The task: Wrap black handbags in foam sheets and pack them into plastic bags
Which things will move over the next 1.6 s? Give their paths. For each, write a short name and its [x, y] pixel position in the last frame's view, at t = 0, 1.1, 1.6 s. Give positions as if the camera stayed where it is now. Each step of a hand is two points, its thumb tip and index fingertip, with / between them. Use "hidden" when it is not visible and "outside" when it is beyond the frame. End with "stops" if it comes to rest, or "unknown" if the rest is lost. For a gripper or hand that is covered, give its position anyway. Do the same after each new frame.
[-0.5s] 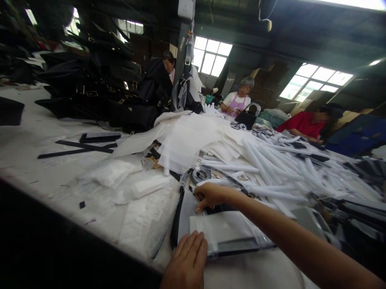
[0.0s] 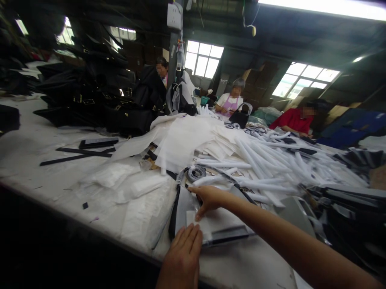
foam-wrapped black handbag: [211, 215] [227, 219] [219, 217]
left hand: [191, 252]/[205, 232] [211, 216]/[206, 198] [186, 198]/[183, 199]
right hand: [200, 223]/[187, 189] [233, 244]/[228, 224] [264, 216]/[257, 207]

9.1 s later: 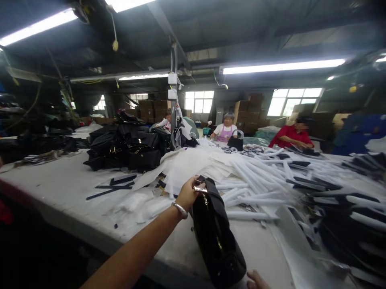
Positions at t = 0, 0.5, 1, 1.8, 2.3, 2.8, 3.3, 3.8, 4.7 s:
black handbag with gold clasp: [217, 234] [228, 232] [235, 232] [220, 249] [224, 258] [219, 256] [217, 256] [222, 254] [225, 254]
left hand: [209, 183]/[206, 180] [198, 197]/[209, 193] [209, 205]/[210, 211] [250, 274]/[260, 271] [246, 274]/[256, 270] [253, 264]/[261, 259] [255, 260]/[260, 254] [247, 253]/[258, 258] [253, 270]/[254, 272]

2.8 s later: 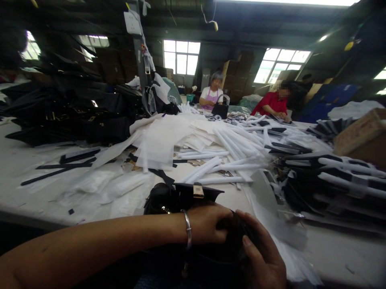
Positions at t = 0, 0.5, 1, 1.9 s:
left hand: [228, 237]/[238, 231] [232, 237]/[238, 228] [224, 230]/[236, 234] [228, 242]/[229, 243]

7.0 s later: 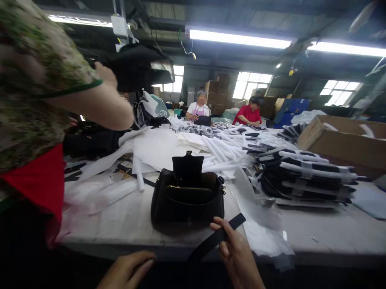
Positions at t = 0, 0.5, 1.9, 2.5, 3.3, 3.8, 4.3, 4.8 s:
black handbag with gold clasp: [188, 202] [188, 202] [187, 207] [190, 215] [193, 216] [196, 223] stops
black strap: [216, 239] [211, 234] [211, 193] [223, 199] [223, 203] [227, 206] [224, 210] [233, 220]
left hand: [154, 263]/[159, 260] [207, 254]/[209, 229] [219, 197]/[221, 191] [223, 199]/[224, 198] [223, 207]/[230, 203] [233, 219]/[236, 209] [222, 215]/[223, 205] [221, 216]/[223, 208]
right hand: [223, 218]/[215, 218] [218, 220]/[211, 219] [218, 204]/[219, 190] [221, 205]/[223, 190] [224, 211]/[222, 202] [239, 206]/[230, 213] [238, 211]/[235, 219] [272, 241]/[268, 234]

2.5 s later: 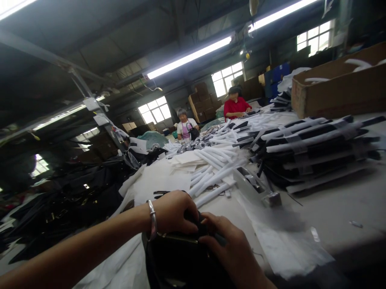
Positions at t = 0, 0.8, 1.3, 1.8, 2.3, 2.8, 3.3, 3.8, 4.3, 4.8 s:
black handbag with gold clasp: [184, 257] [189, 255] [190, 265] [194, 263] [193, 264] [193, 268] [192, 269] [190, 272] stops
black strap: [202, 227] [204, 232] [204, 237] [212, 239] [228, 246] [208, 237] [204, 237] stops
left hand: [197, 230]/[201, 226] [201, 238]/[209, 231] [214, 252]/[217, 236] [206, 247]/[205, 235] [204, 251]/[206, 238] [201, 244]/[203, 229] [203, 241]/[195, 239] [203, 244]/[197, 233] [205, 248]/[201, 242] [201, 248]/[199, 244]
right hand: [205, 235]/[202, 214] [210, 240]/[206, 230] [211, 234]/[211, 243] [229, 232]/[233, 243] [287, 256]/[283, 245] [217, 244]/[214, 243] [212, 244]/[208, 241] [215, 246]/[209, 239] [211, 243]/[211, 247] [211, 246]/[210, 245]

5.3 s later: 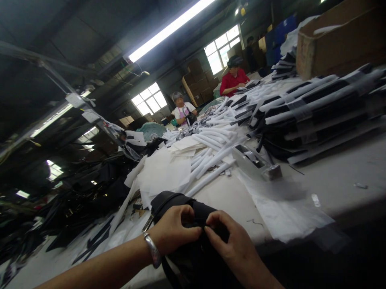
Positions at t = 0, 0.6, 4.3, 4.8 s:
black handbag with gold clasp: [193, 247] [192, 251] [181, 215] [181, 215]
black strap: [202, 218] [203, 223] [178, 203] [178, 203]

